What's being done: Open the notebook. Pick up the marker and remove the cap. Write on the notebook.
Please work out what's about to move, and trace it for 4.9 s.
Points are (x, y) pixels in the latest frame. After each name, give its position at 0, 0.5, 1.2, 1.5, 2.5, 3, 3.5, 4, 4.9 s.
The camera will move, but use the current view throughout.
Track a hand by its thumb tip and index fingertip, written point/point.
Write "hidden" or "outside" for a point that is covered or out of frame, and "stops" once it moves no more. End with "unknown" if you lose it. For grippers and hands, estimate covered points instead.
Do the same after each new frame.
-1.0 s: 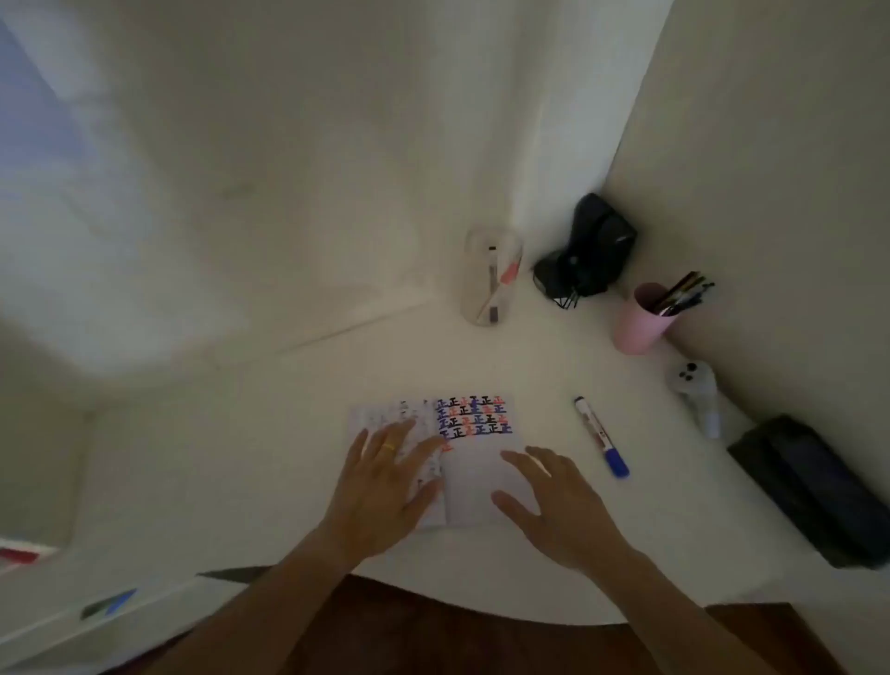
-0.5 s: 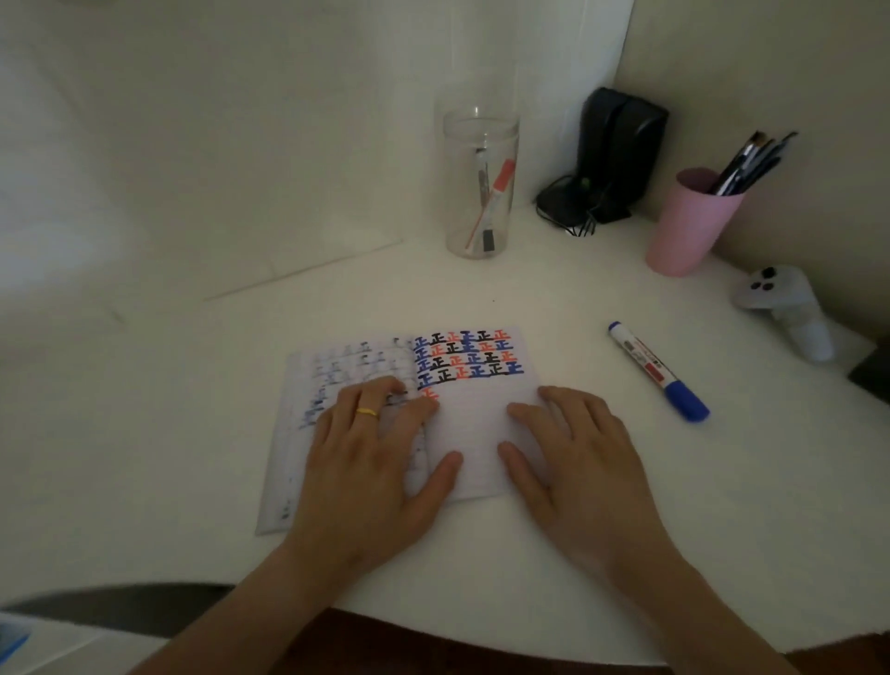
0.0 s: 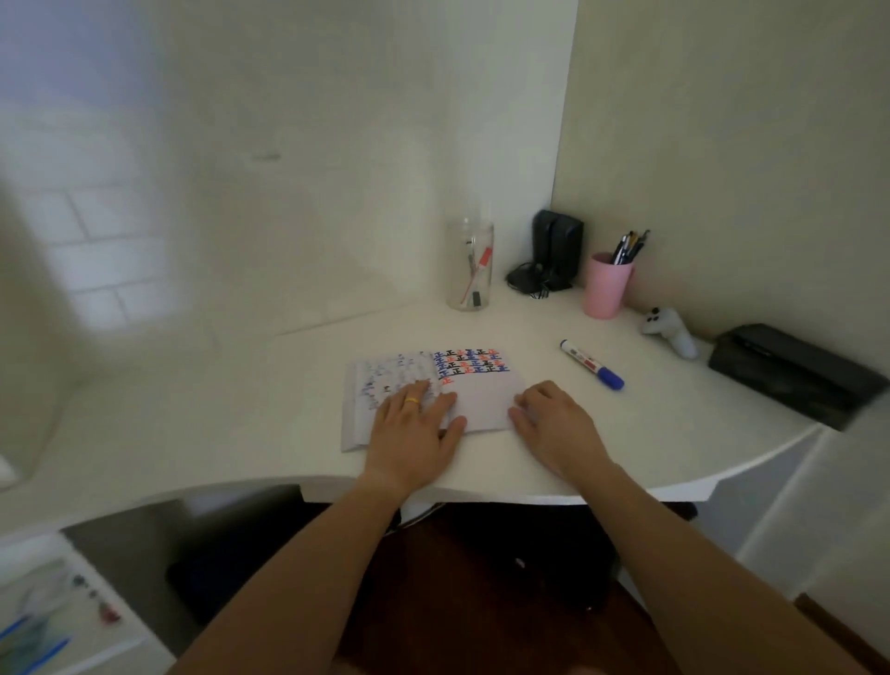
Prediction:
white marker with blue end: (588, 362) (572, 351) (481, 315) (484, 322) (505, 327) (501, 354) (500, 357) (505, 354) (506, 351)
blue marker cap: (610, 379) (546, 362) (452, 338) (442, 340) (430, 359) stops
left hand: (460, 419)/(451, 396) (463, 416)/(454, 390) (435, 322)/(439, 333) (446, 332)/(445, 336) (436, 357)/(440, 351) stops
right hand: (514, 408)/(520, 406) (585, 369)/(578, 342) (458, 319)/(461, 321) (456, 322)/(450, 331) (476, 333)/(472, 331) (464, 361)/(465, 359) (467, 363)/(467, 362) (470, 363)/(469, 361) (474, 359)/(475, 362)

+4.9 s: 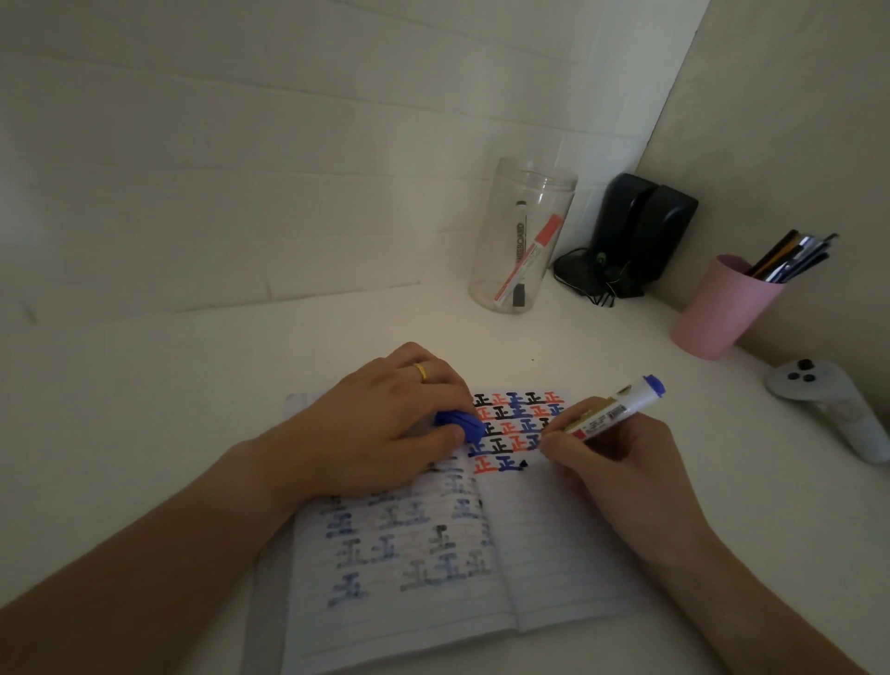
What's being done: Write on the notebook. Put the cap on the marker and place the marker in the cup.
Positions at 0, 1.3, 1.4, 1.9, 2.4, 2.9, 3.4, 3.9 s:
white marker with blue end: (598, 419) (547, 379) (553, 380) (564, 382) (512, 423) (525, 310) (539, 184) (499, 251)
blue marker cap: (459, 425) (467, 372) (470, 374) (472, 372) (466, 360) (561, 250) (568, 141) (531, 230)
left hand: (464, 425)/(478, 415) (471, 371)/(473, 362) (469, 370)/(472, 369) (467, 358)/(471, 387) (466, 364)/(476, 341) (457, 377)/(452, 338) (447, 365)/(432, 339) (441, 369)/(431, 340)
right hand: (546, 435)/(548, 443) (548, 378)/(528, 367) (554, 373)/(531, 366) (552, 386)/(538, 363) (509, 421)/(512, 395) (535, 295)/(569, 230) (556, 142)/(575, 124) (554, 183)/(558, 174)

